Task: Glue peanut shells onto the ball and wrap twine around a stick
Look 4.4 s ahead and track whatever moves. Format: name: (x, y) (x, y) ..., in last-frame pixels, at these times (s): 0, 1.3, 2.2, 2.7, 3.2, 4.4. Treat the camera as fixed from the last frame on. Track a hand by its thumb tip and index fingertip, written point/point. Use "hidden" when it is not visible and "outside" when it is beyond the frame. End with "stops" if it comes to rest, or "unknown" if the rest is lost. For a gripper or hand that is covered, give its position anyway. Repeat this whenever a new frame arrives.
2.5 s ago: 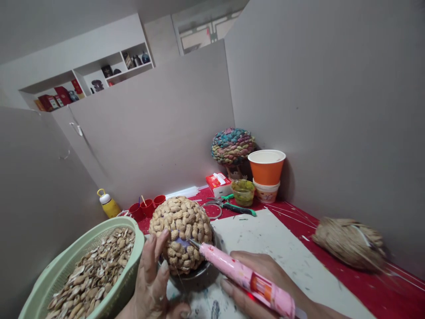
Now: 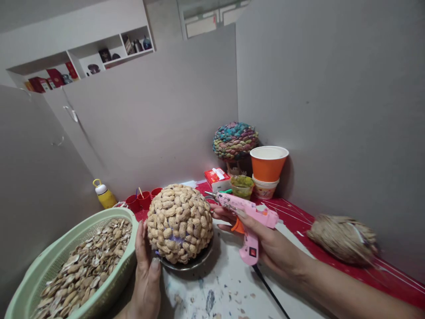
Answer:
pink hot glue gun: (249, 219) (251, 221) (243, 227) (242, 226) (249, 218) (251, 217)
ball covered in peanut shells: (180, 223) (178, 225) (163, 240) (164, 236) (184, 227) (190, 227)
left hand: (153, 254)/(139, 225) (167, 260)/(142, 229) (170, 294)/(141, 251) (158, 266)/(142, 229) (158, 237)/(175, 203) (162, 233)/(200, 206)
right hand: (237, 208)/(220, 210) (236, 208)/(238, 220) (231, 220)/(226, 211) (229, 216)/(225, 221) (232, 210)/(225, 218) (233, 210)/(227, 217)

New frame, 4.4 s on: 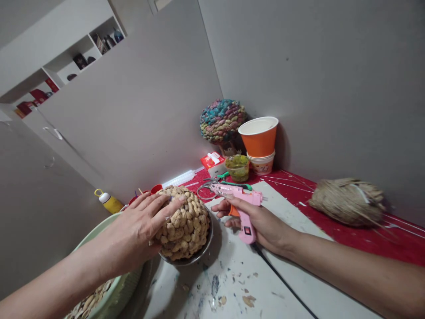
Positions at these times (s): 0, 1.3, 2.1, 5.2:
pink hot glue gun: (242, 201) (248, 203) (238, 210) (241, 205)
ball covered in peanut shells: (179, 223) (199, 235) (178, 220) (181, 228)
left hand: (155, 234)/(184, 202) (144, 273)/(154, 278) (167, 251)/(166, 232) (109, 250)/(110, 253)
right hand: (223, 197)/(219, 205) (218, 206)/(206, 204) (220, 206)/(219, 204) (227, 210)/(228, 206)

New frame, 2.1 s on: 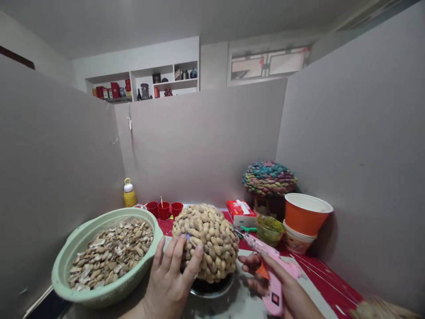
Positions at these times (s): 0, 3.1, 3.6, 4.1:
ball covered in peanut shells: (205, 242) (205, 251) stops
left hand: (190, 265)/(201, 247) (127, 232)/(124, 235) (121, 233)/(125, 230) (127, 240)/(126, 241)
right hand: (255, 253)/(250, 250) (257, 262)/(255, 258) unknown

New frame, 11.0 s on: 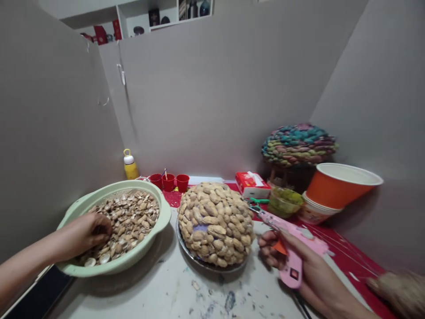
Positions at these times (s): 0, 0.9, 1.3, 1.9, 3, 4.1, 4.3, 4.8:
pink hot glue gun: (293, 241) (299, 242) (299, 241) (299, 241) (299, 242) (328, 256) (315, 240) (285, 290)
small peanut shell piece: hidden hidden (203, 234) (196, 229) (192, 241) (227, 265) (234, 270) (246, 287)
left hand: (111, 237)/(112, 240) (190, 237)/(202, 234) (193, 239)/(207, 233) (190, 233)/(196, 225) (186, 243)/(193, 242) (230, 283)/(244, 288) (236, 272)/(232, 268) (252, 292)/(241, 283)
right hand: (278, 232)/(271, 238) (279, 233)/(270, 238) (280, 232)/(270, 238) (279, 231)/(270, 238) (281, 233)/(272, 238) (278, 259)/(275, 253) (267, 244)/(268, 247) (249, 291)/(255, 291)

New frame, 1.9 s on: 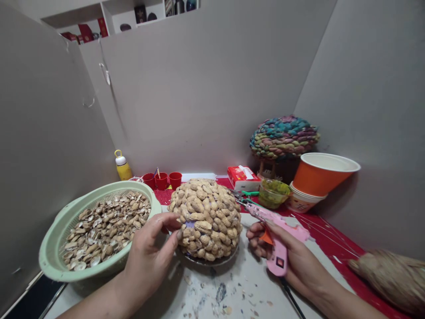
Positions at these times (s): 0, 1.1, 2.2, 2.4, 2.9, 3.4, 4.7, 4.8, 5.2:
pink hot glue gun: (279, 230) (279, 231) (298, 242) (286, 228) (261, 278) (266, 284) outside outside outside
small peanut shell piece: (181, 227) (178, 239) (212, 259) (219, 263) (227, 279) (230, 288) (210, 245) stops
left hand: (175, 231)/(181, 222) (172, 241)/(178, 240) (216, 276)/(229, 280) (220, 265)/(217, 261) (231, 283)/(223, 275) (232, 295)/(222, 279) (208, 245)/(201, 228) (210, 246)/(203, 230) (210, 249)/(202, 231)
right hand: (261, 222)/(254, 229) (263, 224)/(255, 229) (255, 249)/(254, 243) (245, 236)/(248, 239) (229, 282)/(236, 282) (235, 293)/(242, 290) outside outside outside

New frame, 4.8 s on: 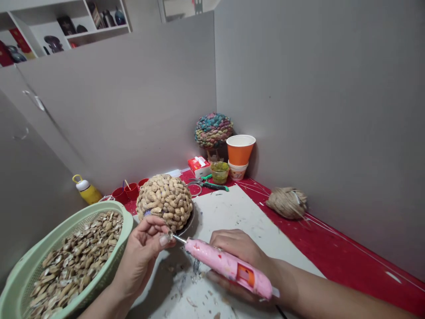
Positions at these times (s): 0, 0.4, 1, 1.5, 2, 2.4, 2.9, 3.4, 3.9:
right hand: (208, 274)/(222, 271) (209, 274)/(223, 270) (209, 270)/(225, 269) stops

